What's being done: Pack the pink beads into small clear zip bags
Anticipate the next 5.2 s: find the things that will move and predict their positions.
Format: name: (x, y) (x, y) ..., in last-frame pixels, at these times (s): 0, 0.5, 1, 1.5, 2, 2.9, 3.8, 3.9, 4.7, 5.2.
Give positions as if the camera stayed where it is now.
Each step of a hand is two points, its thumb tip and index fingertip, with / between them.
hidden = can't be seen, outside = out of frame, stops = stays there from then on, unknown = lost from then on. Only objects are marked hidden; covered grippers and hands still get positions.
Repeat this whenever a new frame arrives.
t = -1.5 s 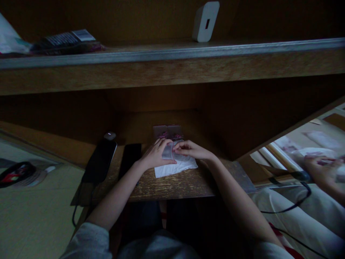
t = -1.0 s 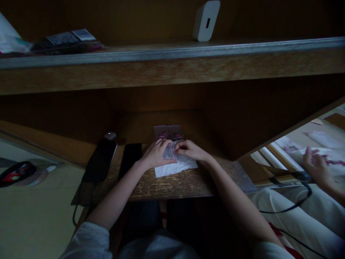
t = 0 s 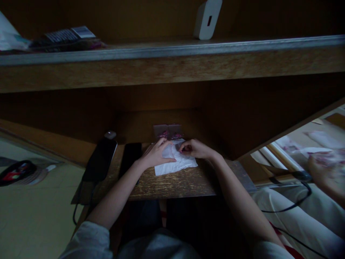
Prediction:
left hand: (175, 162)/(173, 145) (175, 161)/(173, 145) (175, 160)/(172, 145) (175, 160)/(171, 145) (175, 160)/(171, 145) (172, 160)/(171, 144) stops
right hand: (182, 154)/(179, 155) (176, 148)/(174, 148) (183, 151)/(180, 150) (184, 150)/(182, 149) (174, 150)/(174, 150) (182, 151)/(181, 151) (181, 151)/(179, 146) (182, 152)/(179, 145) (185, 152)/(185, 150) (185, 151)/(185, 151)

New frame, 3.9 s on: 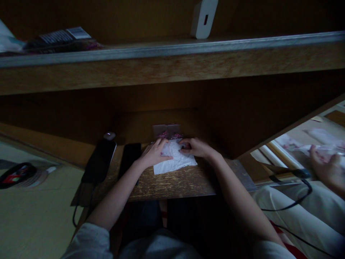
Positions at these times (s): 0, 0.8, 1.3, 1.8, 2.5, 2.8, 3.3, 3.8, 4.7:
right hand: (181, 151)/(179, 145) (184, 152)/(184, 150) (185, 151)/(185, 151) (177, 149)/(176, 149) (178, 159)/(175, 159) (180, 159)/(177, 159) (174, 149)/(173, 150) (185, 154)/(185, 153) (179, 148)/(177, 149)

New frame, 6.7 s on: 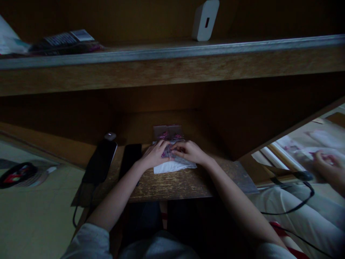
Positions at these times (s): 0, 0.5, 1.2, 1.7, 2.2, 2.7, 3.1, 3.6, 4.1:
small clear zip bag: (167, 151) (166, 150) (170, 151) (169, 152) (168, 154) (167, 155) (168, 152) (169, 147) (166, 142)
left hand: (173, 160)/(171, 147) (170, 156)/(167, 144) (167, 142)/(167, 148) (169, 143)/(164, 152) (171, 147)/(167, 156) (172, 150)/(168, 157) (169, 145)/(166, 155) (165, 140)/(168, 147) (159, 134)/(163, 137)
right hand: (173, 153)/(171, 152) (171, 155)/(171, 155) (177, 147)/(173, 139) (176, 147)/(172, 139) (173, 149)/(169, 141) (172, 150)/(168, 143) (173, 147)/(171, 136) (177, 142)/(176, 130) (173, 146)/(173, 137)

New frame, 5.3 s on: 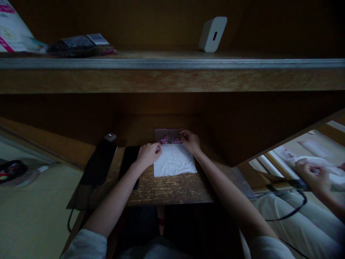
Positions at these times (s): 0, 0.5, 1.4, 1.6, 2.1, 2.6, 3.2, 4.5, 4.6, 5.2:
right hand: (182, 136)/(179, 134) (192, 130)/(192, 132) (197, 129)/(198, 132) stops

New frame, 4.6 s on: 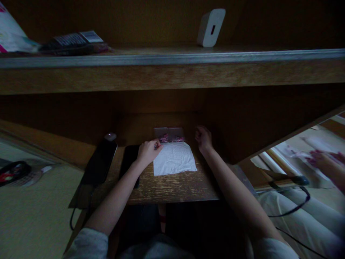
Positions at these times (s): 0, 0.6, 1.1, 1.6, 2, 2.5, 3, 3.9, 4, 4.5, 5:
right hand: (197, 127)/(199, 130) (197, 127)/(198, 129) (197, 127)/(198, 129) (197, 126)/(198, 128) (197, 126)/(198, 129) (197, 127)/(198, 129) (197, 127)/(197, 129) (197, 126)/(198, 128) (197, 126)/(198, 129) (197, 126)/(198, 129) (190, 131)/(188, 130)

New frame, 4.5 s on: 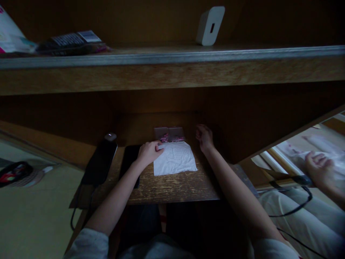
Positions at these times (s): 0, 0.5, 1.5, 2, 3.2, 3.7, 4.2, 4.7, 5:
small clear zip bag: (176, 135) (176, 135) (176, 135) (176, 135) (176, 135) (176, 135) (176, 135) (173, 141) (169, 145)
left hand: (163, 150)/(161, 146) (163, 149)/(162, 146) (162, 147)/(161, 147) (162, 146)/(162, 146) (163, 146)/(163, 146) (163, 146)/(162, 147) (163, 146)/(162, 147) (172, 154)/(169, 138) (167, 146)/(169, 146)
right hand: (197, 126)/(198, 128) (190, 131)/(188, 130) (186, 138)/(183, 136) (186, 137)/(182, 135) (185, 139)/(182, 137) (186, 137)/(182, 138) (187, 136)/(184, 136) (182, 136)/(179, 135) (175, 142)/(172, 141)

